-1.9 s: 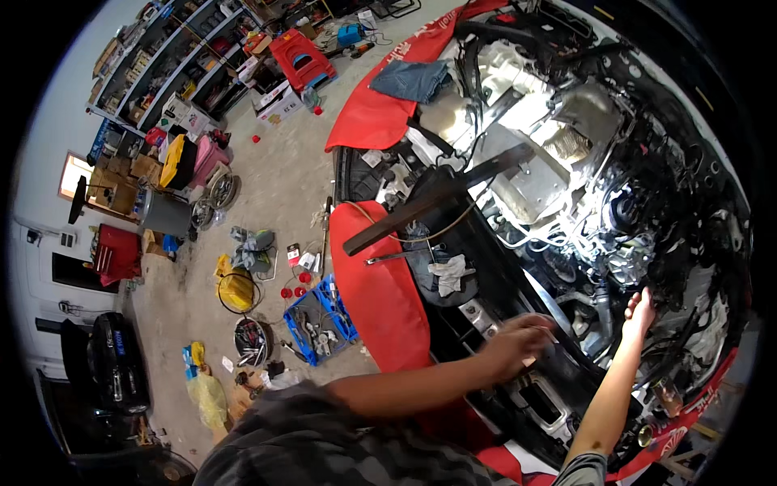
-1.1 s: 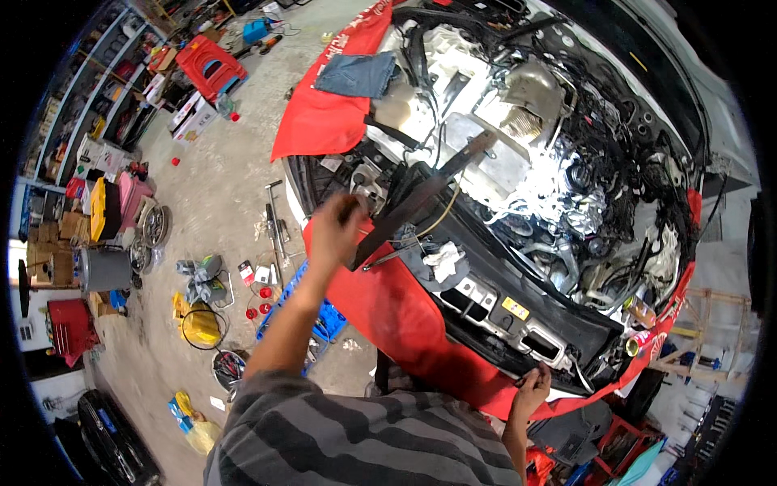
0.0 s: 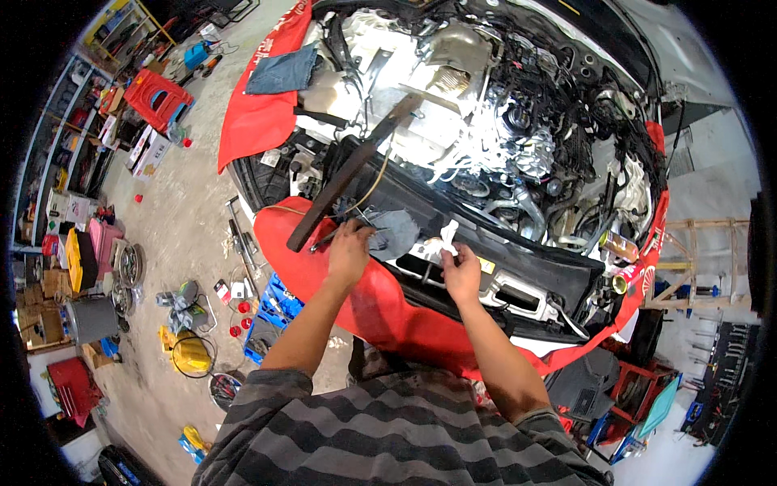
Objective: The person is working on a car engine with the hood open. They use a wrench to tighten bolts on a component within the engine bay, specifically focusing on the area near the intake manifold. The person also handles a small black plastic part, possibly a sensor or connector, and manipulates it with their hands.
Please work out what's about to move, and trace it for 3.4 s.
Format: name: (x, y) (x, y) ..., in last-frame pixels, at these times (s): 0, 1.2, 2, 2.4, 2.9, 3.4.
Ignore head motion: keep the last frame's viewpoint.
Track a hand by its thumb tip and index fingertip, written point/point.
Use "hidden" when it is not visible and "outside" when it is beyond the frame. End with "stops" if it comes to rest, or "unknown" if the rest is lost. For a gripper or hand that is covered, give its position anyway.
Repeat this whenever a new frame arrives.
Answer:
crumpled white rag: (448, 237) (389, 235) stops
left hand: (365, 240)/(371, 231) (326, 248)/(312, 266) stops
right hand: (445, 252)/(452, 249) (503, 197)/(499, 198) (501, 180)/(500, 182) (499, 182)/(493, 181) (499, 178)/(495, 181) (504, 179)/(501, 182)

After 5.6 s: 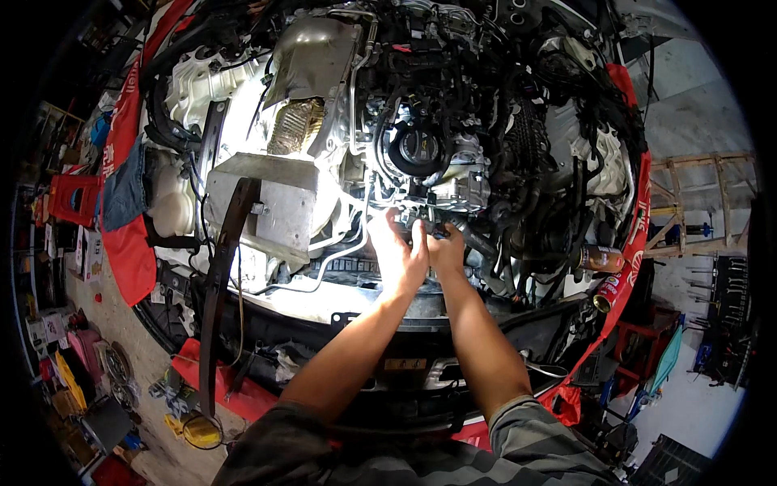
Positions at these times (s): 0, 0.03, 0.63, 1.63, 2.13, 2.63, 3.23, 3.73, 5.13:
chrome socket wrench: (435, 230) (442, 228) (439, 242) (398, 232) (399, 236) (395, 236) (398, 241) hidden (412, 237)
left hand: (425, 224)/(399, 210) (429, 222)/(404, 209) (421, 239)/(408, 226) (397, 236)/(387, 238) (389, 235)/(400, 240) (392, 240)/(404, 242) (393, 235)/(412, 241) (421, 227)/(423, 191) (406, 220)/(418, 203)
right hand: (429, 228)/(429, 228) (433, 229)/(434, 229) (437, 254)/(432, 266) (397, 214)/(390, 225) (400, 214)/(392, 224) (394, 213)/(390, 225) (394, 219)/(392, 228) (400, 229)/(397, 219) (405, 255)/(403, 260)

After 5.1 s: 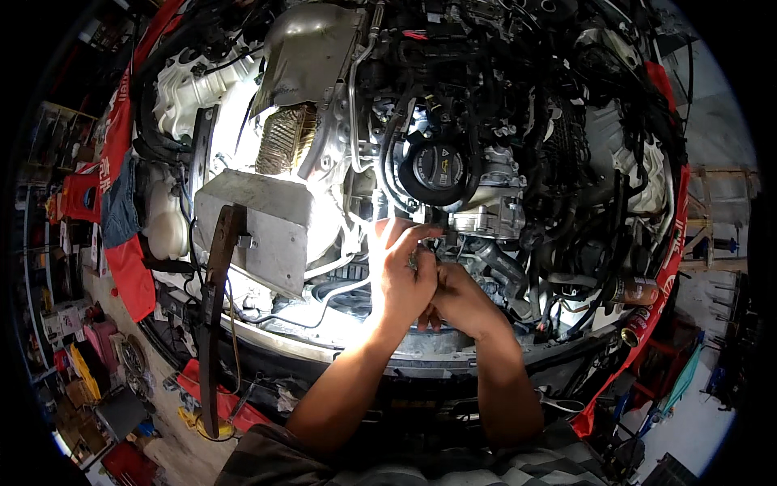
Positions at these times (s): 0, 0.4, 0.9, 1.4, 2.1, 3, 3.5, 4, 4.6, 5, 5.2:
chrome socket wrench: (427, 270) (486, 280) (446, 248) (442, 242) (453, 239) (452, 244) (450, 233) (448, 237) (444, 221) (450, 234) (448, 225)
left hand: (420, 254)/(435, 233) (440, 269)/(419, 211) (432, 271)/(395, 221) (435, 252)/(394, 222) (439, 242)/(410, 216) (434, 228)/(422, 219) (439, 212)/(418, 191) (427, 189)/(406, 174) (420, 177)/(391, 160) (427, 197)/(401, 175) (431, 203)/(408, 186)
right hand: (419, 291)/(416, 297) (479, 289)/(479, 297) (442, 251)/(438, 264) (437, 239)/(433, 248) (439, 244)/(439, 250) (440, 245)/(442, 250) (443, 236)/(438, 242) (450, 236)/(439, 237) (438, 220)/(441, 233) (446, 230)/(442, 235) (434, 228)/(436, 233)

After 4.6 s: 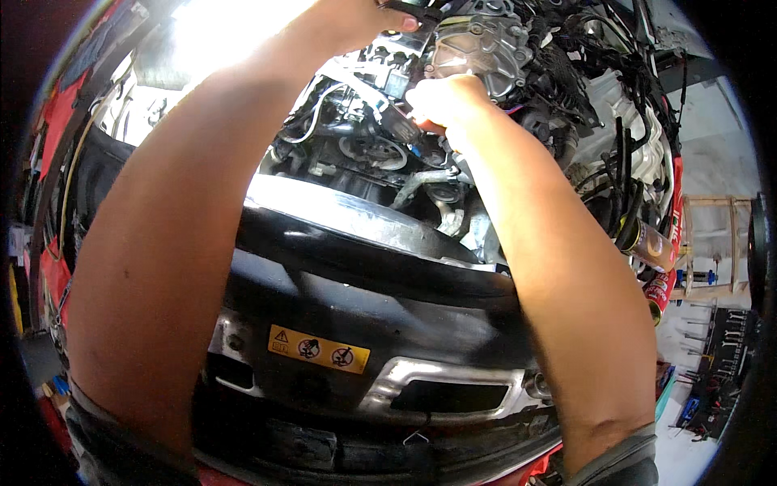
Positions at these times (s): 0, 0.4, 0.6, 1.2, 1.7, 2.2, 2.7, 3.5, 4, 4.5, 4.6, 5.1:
chrome socket wrench: (421, 95) (428, 100) (426, 90) (432, 108) (589, 252) outside outside outside hidden hidden outside (445, 114)
small metal bolt: hidden hidden hidden hidden hidden hidden hidden hidden hidden hidden (578, 453) (446, 92)
left hand: (402, 27)/(374, 2) (408, 33)/(381, 13) (412, 30)/(388, 13) (429, 45)/(409, 25) (409, 329)/(426, 192) (143, 283)/(140, 265) (118, 286)/(111, 270) (124, 260)/(122, 249) unknown
right hand: (413, 95)/(414, 107) (423, 96)/(417, 98) (407, 94)/(409, 97) (422, 127)/(430, 134) (566, 228)/(568, 246) outside outside outside unknown

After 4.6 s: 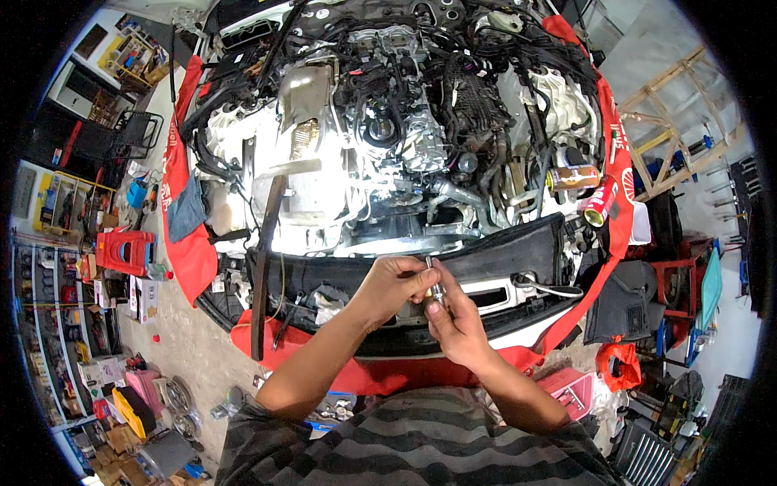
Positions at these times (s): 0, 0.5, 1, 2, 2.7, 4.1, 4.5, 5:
chrome socket wrench: (436, 292) (422, 189) (411, 182) (407, 182) (406, 182) (422, 195) (418, 200) (416, 202)
small metal bolt: (429, 262) (417, 178) (406, 169) hidden hidden (422, 175) (411, 181) hidden
left hand: (437, 276)/(436, 285) (403, 176)/(396, 157) (392, 180)/(393, 167) (398, 173)/(399, 165) (395, 177)/(398, 169) (402, 198)/(405, 187) (387, 169)/(383, 156) (391, 166)/(382, 152)
right hand: (433, 306)/(434, 269) (422, 196)/(422, 182) (414, 189)/(416, 173) (413, 188)/(415, 186) (412, 182)/(413, 180) (421, 187)/(420, 195) (410, 192)/(410, 199) (411, 200)/(418, 210)

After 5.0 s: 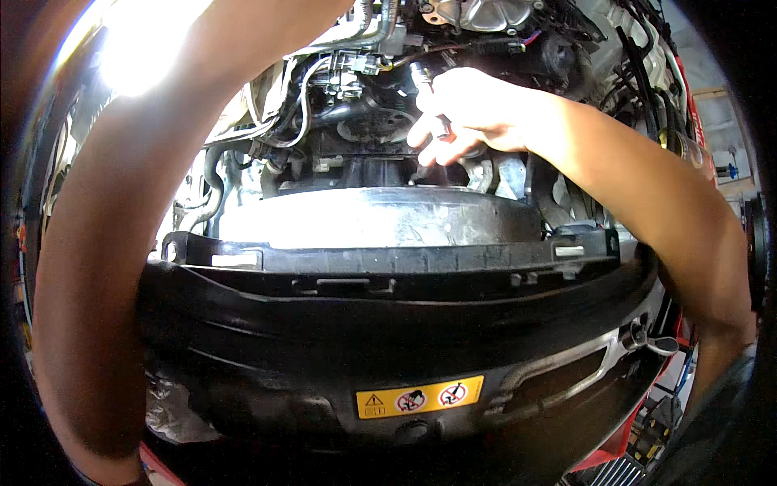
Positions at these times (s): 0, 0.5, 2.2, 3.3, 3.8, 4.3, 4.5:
chrome socket wrench: (432, 107) (433, 87) (416, 98) (426, 117) (428, 107) (423, 117) (419, 114)
left hand: outside outside (424, 104)/(424, 127) (418, 126)/(432, 125) (434, 129)/(440, 125) (415, 118)/(431, 113) (408, 118)/(426, 117)
right hand: (418, 100)/(434, 127) (416, 83)/(424, 98) (420, 90)/(405, 87) (436, 105)/(405, 98) (444, 105)/(409, 91) (421, 103)/(401, 101) (411, 85)/(395, 94)

